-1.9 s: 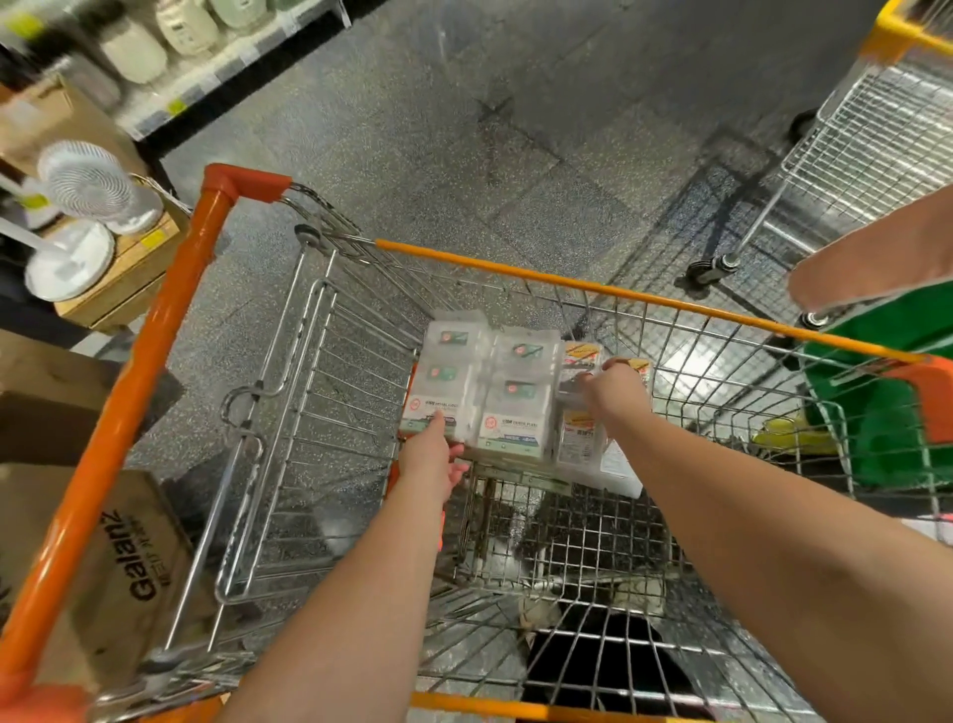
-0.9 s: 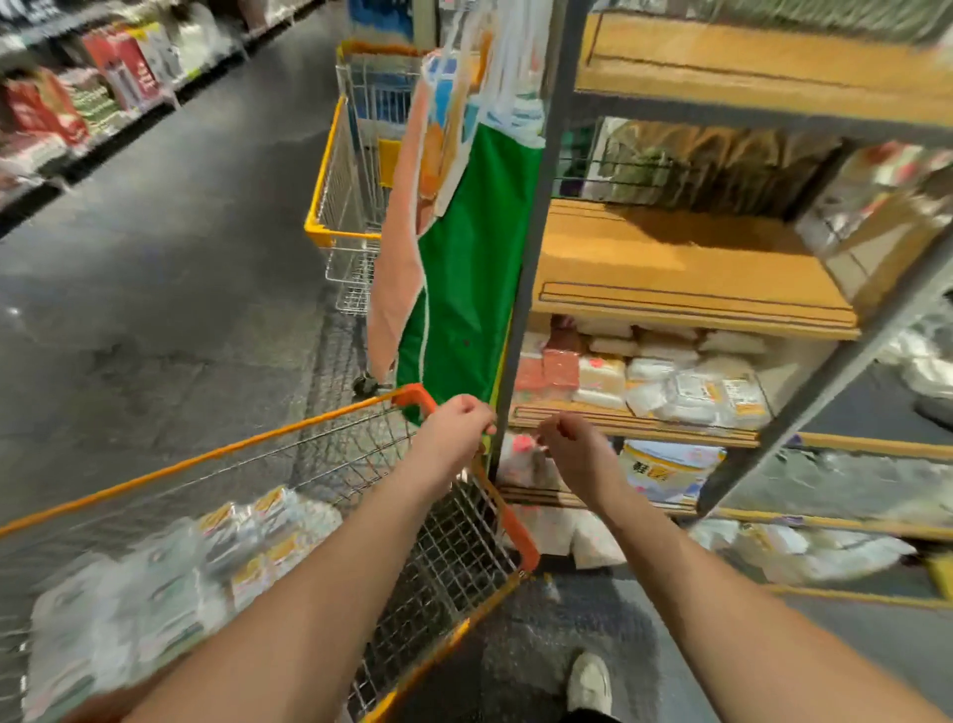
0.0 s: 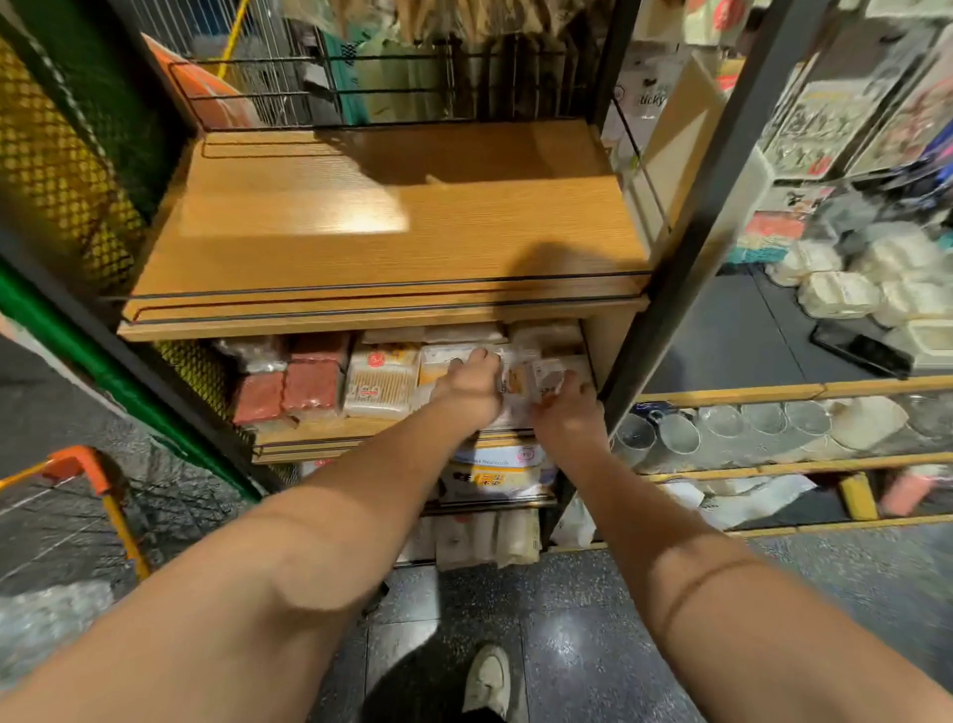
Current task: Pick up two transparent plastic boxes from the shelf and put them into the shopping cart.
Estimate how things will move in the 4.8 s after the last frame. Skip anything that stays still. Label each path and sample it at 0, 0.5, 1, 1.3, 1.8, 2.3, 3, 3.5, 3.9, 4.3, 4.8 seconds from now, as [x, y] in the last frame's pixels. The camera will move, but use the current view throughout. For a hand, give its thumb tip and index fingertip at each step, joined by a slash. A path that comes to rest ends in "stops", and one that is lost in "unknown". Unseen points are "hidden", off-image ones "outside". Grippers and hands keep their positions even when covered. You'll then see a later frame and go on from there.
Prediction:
small clear box with yellow label: [506, 380] [508, 374] [450, 370] [139, 491] outside outside outside outside outside outside outside
small clear box with yellow label: [557, 377] [551, 365] [511, 387] [215, 500] outside outside outside outside outside outside outside
left hand: [492, 393]/[496, 371] [494, 391]/[505, 361] [478, 397]/[436, 348] [187, 505]/[165, 493] outside outside outside outside outside outside outside/[30, 545]
right hand: [532, 403]/[564, 380] [539, 395]/[577, 364] [506, 407]/[556, 381] [291, 513]/[311, 455] outside outside outside outside outside outside [157, 543]/[152, 537]

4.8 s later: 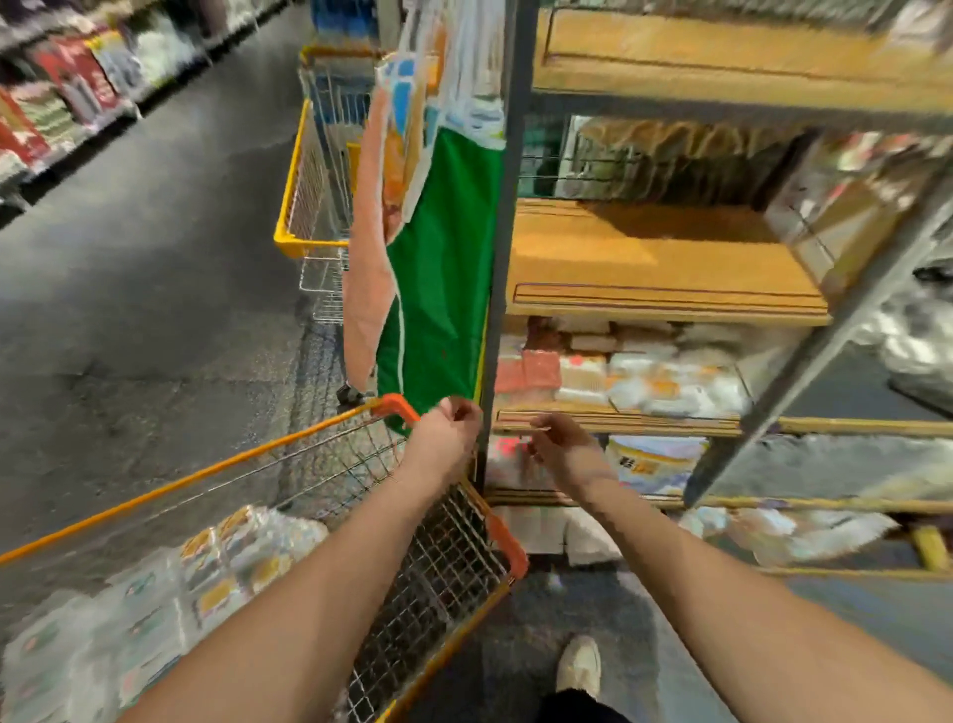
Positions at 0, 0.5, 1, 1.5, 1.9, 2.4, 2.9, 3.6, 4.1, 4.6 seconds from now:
small clear box with yellow label: hidden [646, 381] [646, 383] [630, 364] [511, 421] [303, 565] [246, 621] [337, 524] stops
small clear box with yellow label: hidden [704, 377] [702, 378] [681, 378] [569, 415] [344, 504] [275, 570] [366, 497] [374, 508] [364, 510]
left hand: [474, 413]/[478, 421] [620, 394]/[615, 399] [633, 403]/[618, 379] [610, 359]/[618, 377] [484, 416]/[507, 435] [262, 521]/[300, 562] [216, 583]/[262, 611] [351, 538]/[342, 541] unknown
right hand: [532, 436]/[528, 432] [702, 418]/[697, 402] [692, 413]/[680, 395] [689, 389]/[686, 393] [585, 446]/[575, 440] [359, 510]/[355, 505] [296, 570]/[281, 579] [377, 501]/[374, 513] [384, 516]/[393, 517] [374, 521]/[383, 516]

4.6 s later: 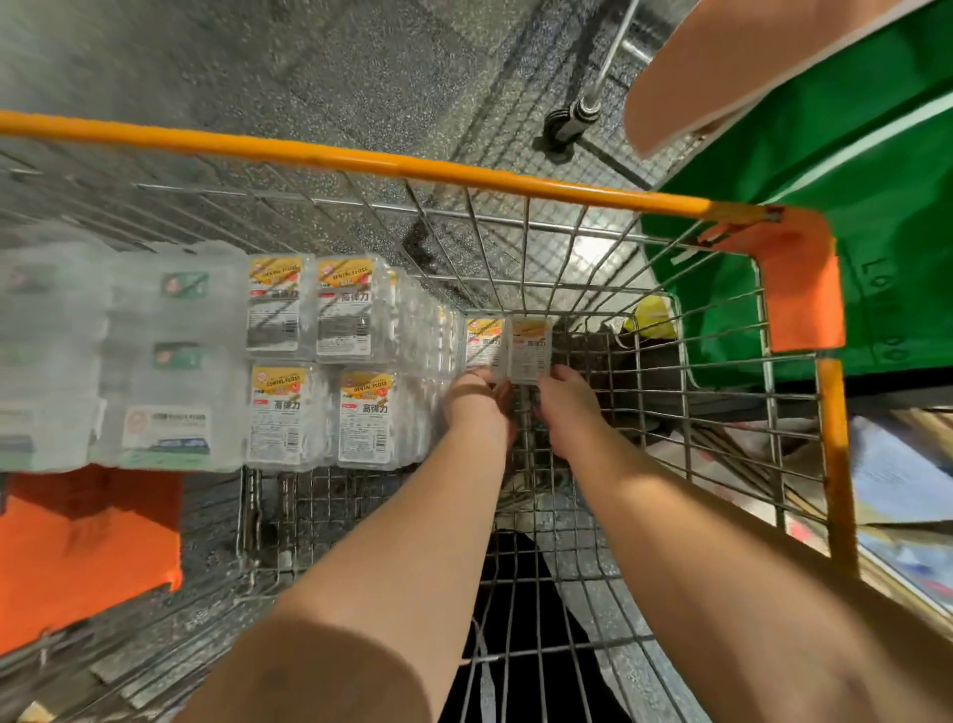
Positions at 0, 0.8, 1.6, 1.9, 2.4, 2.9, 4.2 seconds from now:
small clear box with yellow label: hidden hidden outside outside outside outside [496, 381]
small clear box with yellow label: hidden hidden outside outside outside outside [567, 450]
left hand: [487, 379]/[503, 377] [761, 458]/[763, 475] outside outside outside outside [496, 495]/[499, 481]
right hand: [532, 371]/[543, 364] [887, 587]/[813, 565] outside outside outside outside [578, 474]/[531, 451]

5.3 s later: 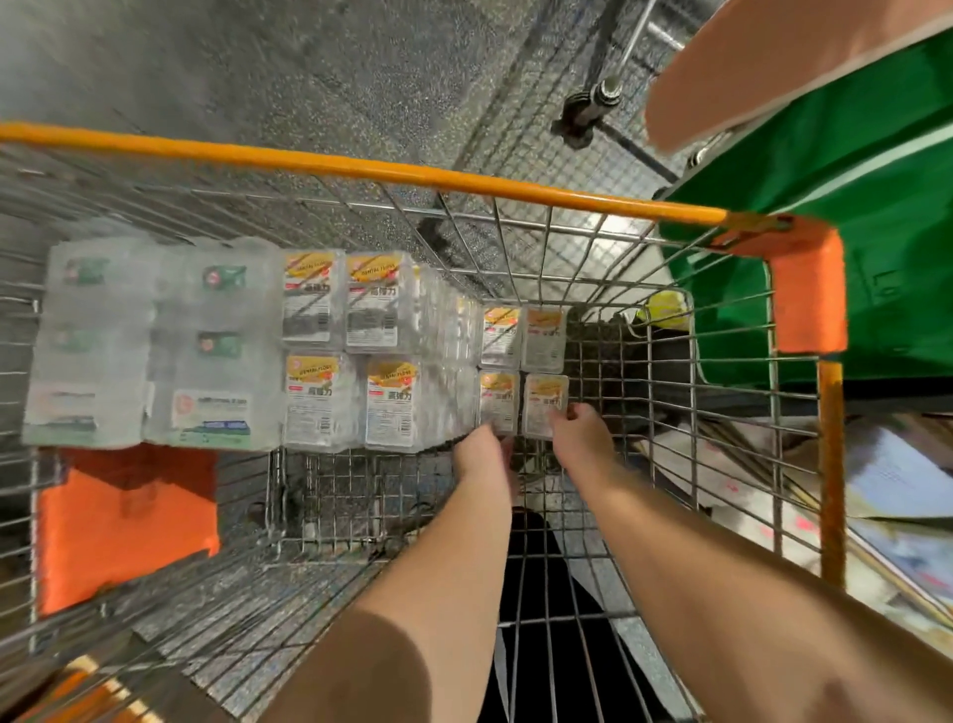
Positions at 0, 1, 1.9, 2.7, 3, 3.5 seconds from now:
left hand: [498, 429]/[502, 426] [588, 468]/[609, 476] outside outside outside outside
right hand: [554, 405]/[558, 411] [736, 538]/[724, 589] outside outside outside outside

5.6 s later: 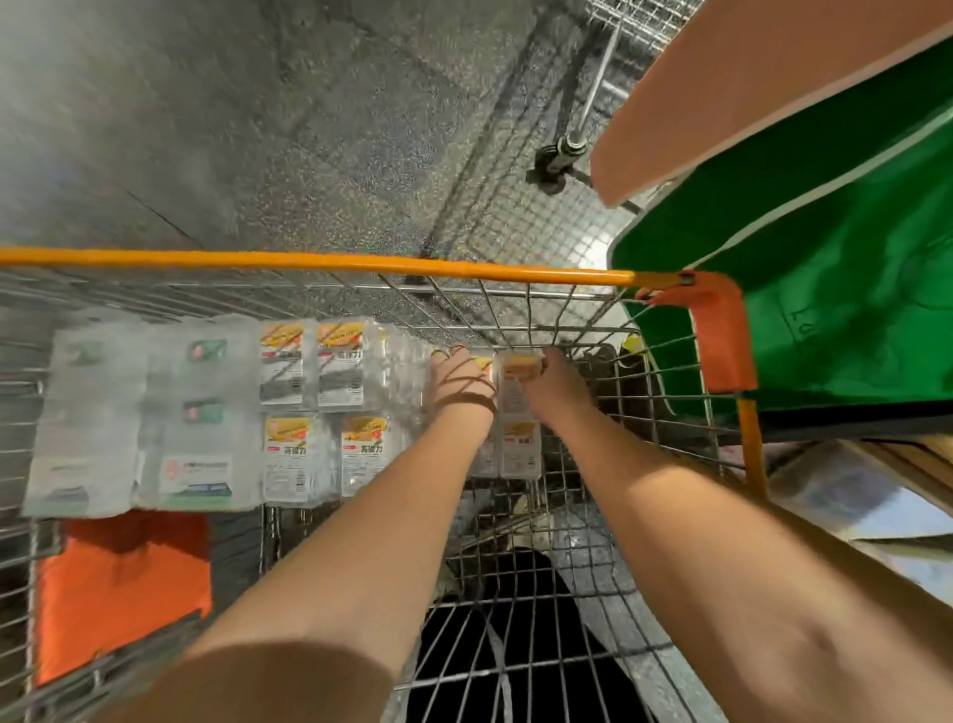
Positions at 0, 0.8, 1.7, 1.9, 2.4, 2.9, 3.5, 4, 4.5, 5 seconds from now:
large clear box with green label: [92, 417] [92, 417] [92, 417] [85, 418] [104, 402] [87, 408] outside hidden hidden hidden
large clear box with green label: [203, 414] [203, 414] [203, 414] [197, 414] [186, 416] [179, 412] [99, 424] hidden hidden hidden
left hand: [473, 377]/[459, 356] [479, 451]/[486, 431] [49, 553]/[60, 547] [13, 540]/[47, 529] outside/[84, 504] outside/[52, 469] outside unknown
right hand: [530, 381]/[543, 346] [519, 418]/[512, 401] [180, 577]/[174, 584] [135, 564]/[167, 541] [111, 518]/[129, 517] [102, 496]/[140, 504] outside/[52, 543] unknown

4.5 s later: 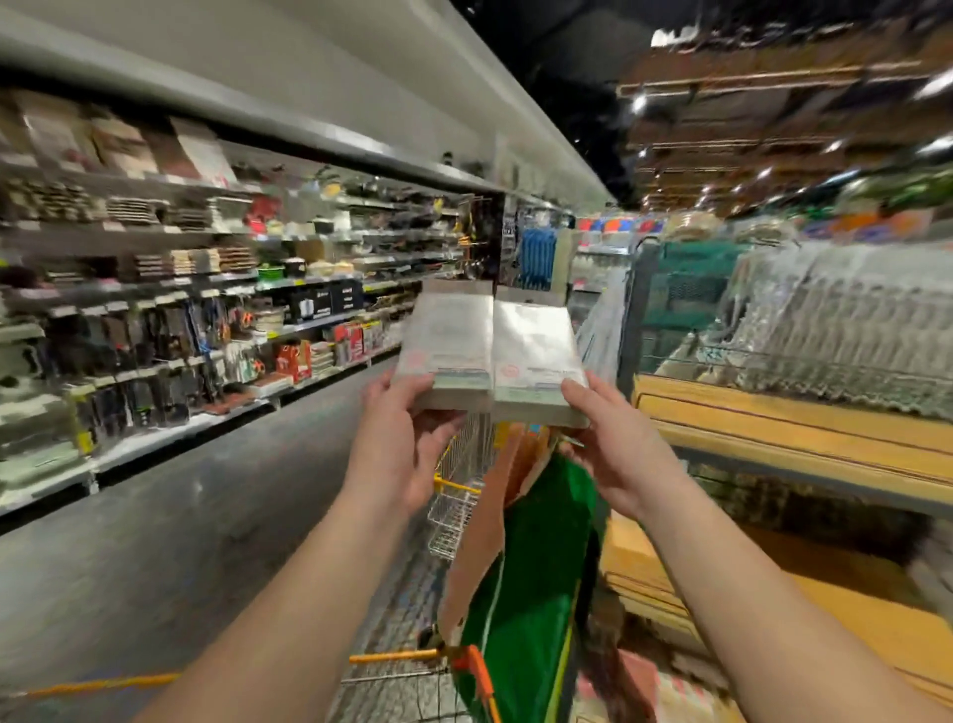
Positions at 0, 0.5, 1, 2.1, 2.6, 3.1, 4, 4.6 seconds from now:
large clear box with green label: [448, 347] [698, 292] [721, 365] [689, 392] [682, 393] hidden hidden hidden
large clear box with green label: [535, 358] [786, 308] [782, 382] [740, 404] [737, 403] hidden hidden hidden
left hand: [428, 380]/[423, 363] [711, 315]/[675, 308] [739, 371]/[702, 352] [692, 384]/[671, 395] [635, 413]/[642, 406] [308, 597]/[320, 597] outside outside
right hand: [559, 385]/[551, 368] [833, 325]/[816, 324] [815, 380]/[810, 393] [774, 405]/[761, 416] [771, 401]/[755, 391] [345, 597]/[342, 612] outside outside

